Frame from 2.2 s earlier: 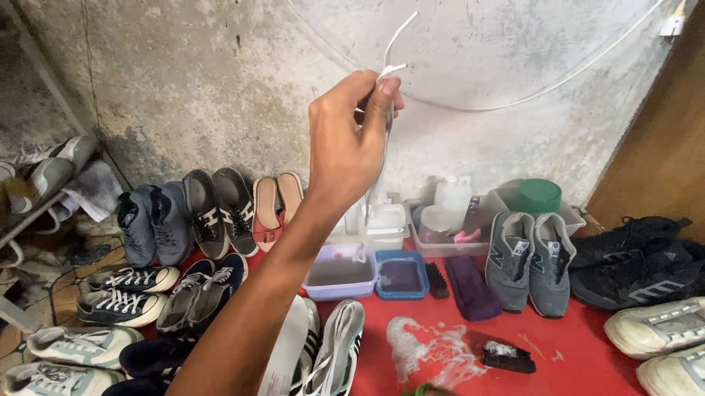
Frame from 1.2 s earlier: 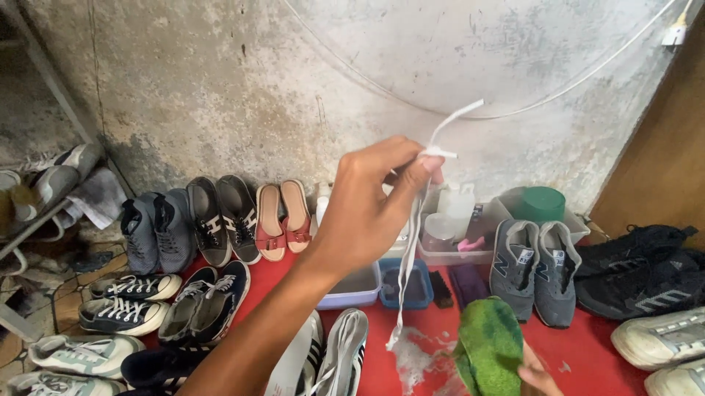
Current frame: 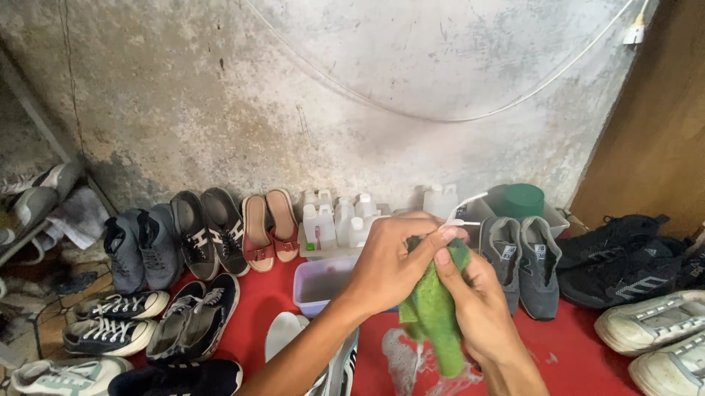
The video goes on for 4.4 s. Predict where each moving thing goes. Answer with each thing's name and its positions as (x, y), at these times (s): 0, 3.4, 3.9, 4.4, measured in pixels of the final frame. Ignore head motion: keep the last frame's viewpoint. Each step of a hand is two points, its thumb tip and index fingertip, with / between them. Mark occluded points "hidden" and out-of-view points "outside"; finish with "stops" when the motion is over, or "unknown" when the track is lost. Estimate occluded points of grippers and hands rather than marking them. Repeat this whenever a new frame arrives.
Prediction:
white shoelace: (454, 223) (441, 285) (459, 238) (394, 258)
green cloth: (436, 306) hidden hidden (435, 355)
left hand: (453, 228)/(468, 234) (463, 248)/(475, 252) (449, 241)/(462, 249) (355, 174)/(367, 197)

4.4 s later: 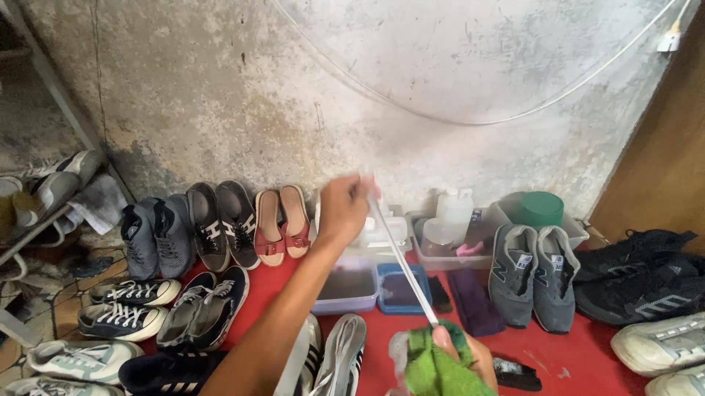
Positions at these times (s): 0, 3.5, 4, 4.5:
white shoelace: (403, 264) hidden hidden (449, 315)

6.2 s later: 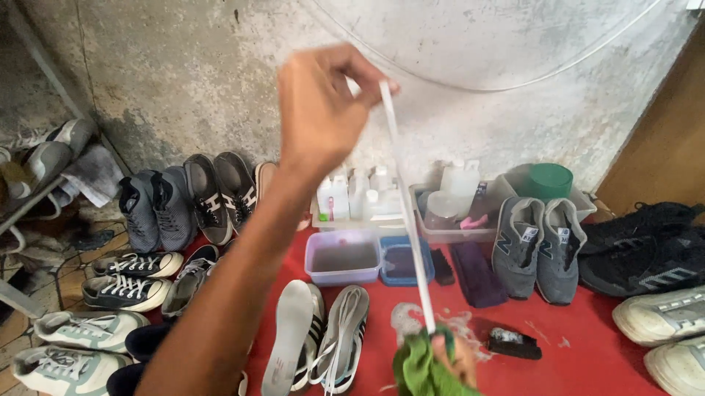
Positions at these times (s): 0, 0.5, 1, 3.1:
white shoelace: (409, 209) (406, 177) (397, 187) (381, 116)
green cloth: (427, 369) (487, 329) (581, 268) (534, 285)
left hand: (387, 87)/(384, 85) (377, 24)/(357, 39) (451, 85)/(418, 81) outside

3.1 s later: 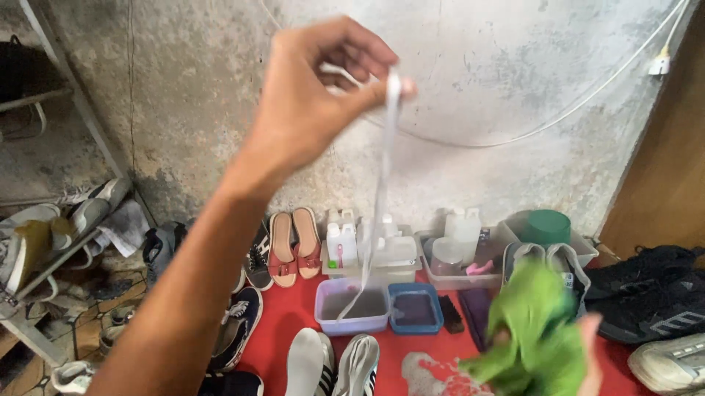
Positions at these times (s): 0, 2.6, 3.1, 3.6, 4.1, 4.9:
white shoelace: (382, 187) (403, 207) (514, 268) (433, 234) (416, 245) (423, 331)
green cloth: (534, 330) (623, 389) hidden hidden hidden (582, 360)
left hand: (415, 94)/(393, 64) (409, 110)/(404, 82) (498, 262)/(514, 245) (418, 252)/(418, 252) (412, 270)/(418, 280) (402, 308)/(400, 331)
right hand: (572, 388)/(520, 357) (626, 367)/(640, 378) (560, 296)/(520, 267) (450, 231)/(447, 249) (403, 202)/(395, 182) (481, 351)/(475, 350)

